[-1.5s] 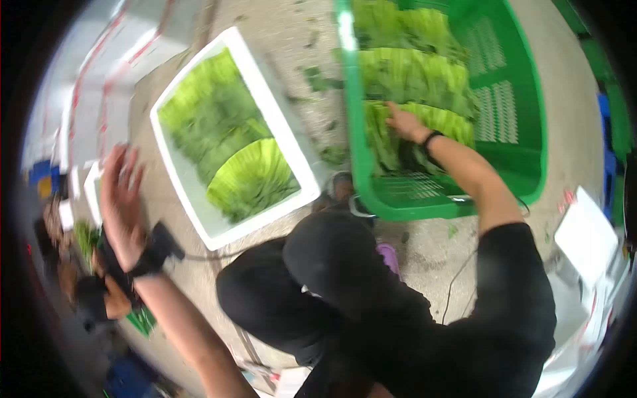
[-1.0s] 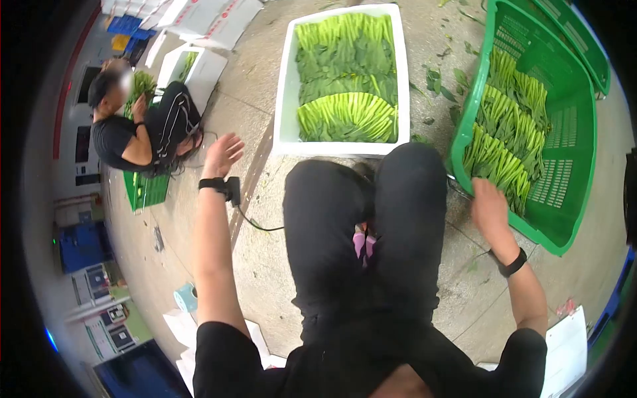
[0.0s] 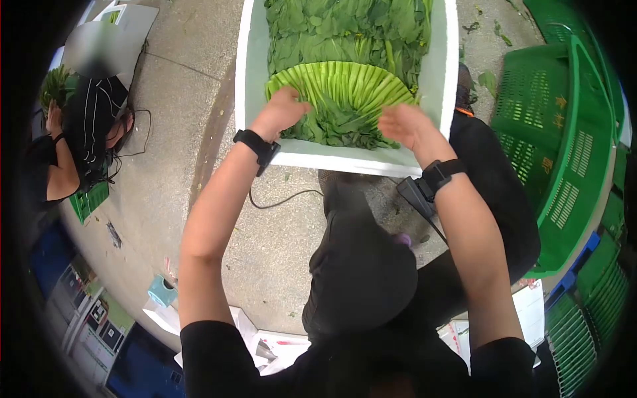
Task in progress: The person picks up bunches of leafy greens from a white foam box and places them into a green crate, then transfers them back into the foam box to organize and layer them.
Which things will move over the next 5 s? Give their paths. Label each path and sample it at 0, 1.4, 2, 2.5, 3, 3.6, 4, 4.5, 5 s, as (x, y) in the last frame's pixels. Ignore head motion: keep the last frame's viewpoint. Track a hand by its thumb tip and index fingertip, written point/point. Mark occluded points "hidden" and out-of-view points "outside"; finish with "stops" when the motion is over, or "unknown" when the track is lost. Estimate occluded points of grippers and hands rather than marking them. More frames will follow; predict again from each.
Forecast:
fan-shaped bunch of leafy greens: (341, 101) (341, 101) (341, 101) (341, 101) (341, 101) (341, 101) (341, 101) (359, 96) (356, 111)
left hand: (308, 111)/(298, 100) (163, 220)/(142, 213) (235, 130)/(223, 121) (215, 154)/(207, 149) (253, 135)/(247, 126) (405, 83)/(417, 81) (407, 93)/(416, 91) (410, 116)/(418, 104) (416, 101)/(409, 93)
right hand: (385, 107)/(382, 111) (389, 121)/(390, 126) (278, 130)/(273, 123) (267, 78)/(267, 77) (381, 91)/(392, 94) (390, 118)/(391, 120) (383, 120)/(400, 124) (417, 113)/(410, 109) (385, 119)/(407, 112)

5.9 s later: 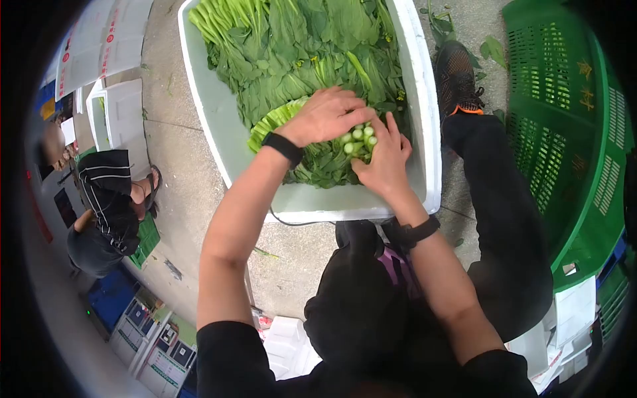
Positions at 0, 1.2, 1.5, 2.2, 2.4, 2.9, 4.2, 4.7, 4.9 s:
fan-shaped bunch of leafy greens: (318, 147) (331, 137) (331, 134) (328, 132) (324, 137) (320, 139) (329, 141) (327, 138) (334, 134)
left hand: (367, 118)/(364, 112) (294, 147)/(293, 153) (296, 145)/(291, 154) (294, 141)/(288, 151) (288, 145)/(286, 154) (295, 149)/(258, 164) (296, 147)/(305, 147) (304, 135)/(316, 134) (311, 142)/(318, 144)
right hand: (357, 157)/(371, 123) (351, 156)/(365, 130) (347, 157)/(356, 131) (352, 149)/(353, 135) (352, 143)/(353, 134) (352, 139)/(354, 133) (349, 137)/(354, 136) (347, 138)/(344, 139) (346, 143)/(349, 141)

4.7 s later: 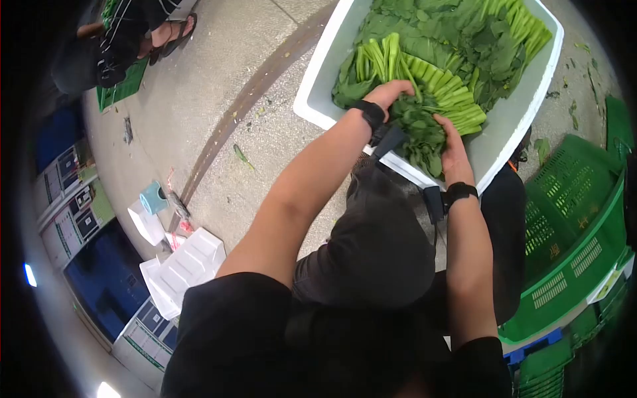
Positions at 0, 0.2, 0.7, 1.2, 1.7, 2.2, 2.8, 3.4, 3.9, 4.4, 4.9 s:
fan-shaped bunch of leafy greens: (418, 102) (416, 103) (421, 99) (426, 103) (427, 100) (431, 101) outside (238, 330) (235, 319) outside outside
left hand: (409, 86)/(413, 93) (394, 94)/(394, 99) (394, 73)/(398, 84) (406, 79)/(412, 89) (386, 63)/(404, 79) (388, 88)/(403, 91) (210, 357)/(307, 295) (210, 294)/(226, 269) (208, 303)/(223, 282) (245, 383)/(288, 362) unknown
right hand: (439, 116)/(429, 114) (435, 118)/(428, 118) (457, 106)/(439, 102) (464, 113)/(443, 108) (472, 120)/(450, 113) (456, 128)/(438, 119) outside (239, 397)/(238, 391) (244, 368)/(239, 353) outside outside

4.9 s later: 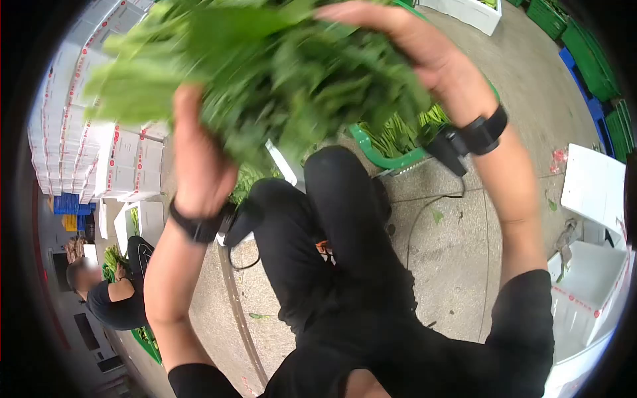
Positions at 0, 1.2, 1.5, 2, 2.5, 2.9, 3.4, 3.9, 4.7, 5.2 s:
fan-shaped bunch of leafy greens: (259, 70) (363, 64) (365, 56) (362, 62) stops
left hand: (186, 83)/(221, 70) (341, 78)/(332, 84) (344, 31)/(344, 33) (329, 46)/(331, 38) stops
right hand: (335, 8)/(299, 22) (395, 45)/(396, 37) (350, 62)/(360, 60) (372, 51)/(374, 45) (375, 47)/(372, 38) (381, 50)/(388, 50) (398, 49)/(400, 46) (400, 48)/(398, 47) (396, 19)/(394, 14) (388, 45)/(386, 45)

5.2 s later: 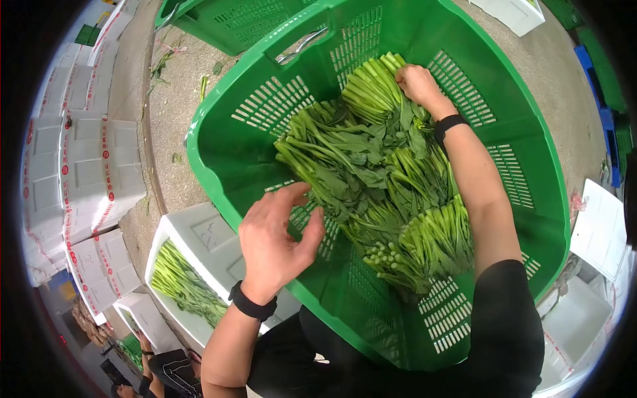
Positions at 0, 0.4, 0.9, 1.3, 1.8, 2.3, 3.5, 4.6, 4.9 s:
fan-shaped bunch of leafy greens: (359, 131) (359, 131) (359, 131) (359, 131) (359, 131) (357, 134) (350, 143) (347, 137) (345, 132)
right hand: (405, 83)/(401, 80) (510, 23)/(509, 16) (418, 96)/(415, 76) (388, 126)/(385, 119) (391, 113)/(391, 96) (368, 123)/(369, 103) (352, 137)/(343, 112) (384, 96)/(395, 77) (328, 152)/(341, 116)

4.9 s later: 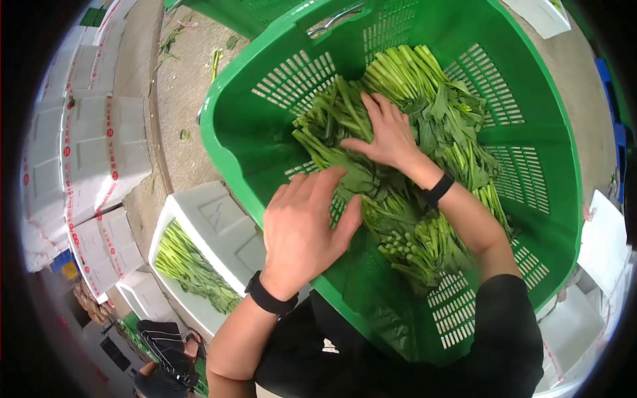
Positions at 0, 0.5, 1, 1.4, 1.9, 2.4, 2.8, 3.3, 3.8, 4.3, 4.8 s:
left hand: (347, 199)/(339, 176) (348, 198)/(338, 175) (350, 199)/(340, 176) (340, 211)/(334, 183) (302, 156)/(303, 123) (297, 147)/(290, 123) (294, 143)/(287, 120) (292, 144)/(285, 119) (295, 143)/(289, 119) (296, 139)/(289, 118) (225, 267)/(216, 248)
right hand: (353, 133)/(369, 96) (379, 121)/(392, 92) (373, 109)/(386, 107) (373, 97)/(383, 88) (372, 110)/(383, 94) (347, 113)/(361, 91) (367, 98)/(384, 70) (315, 152)/(306, 124) (382, 113)/(400, 89) (427, 103)/(446, 82) (444, 171)/(454, 152)

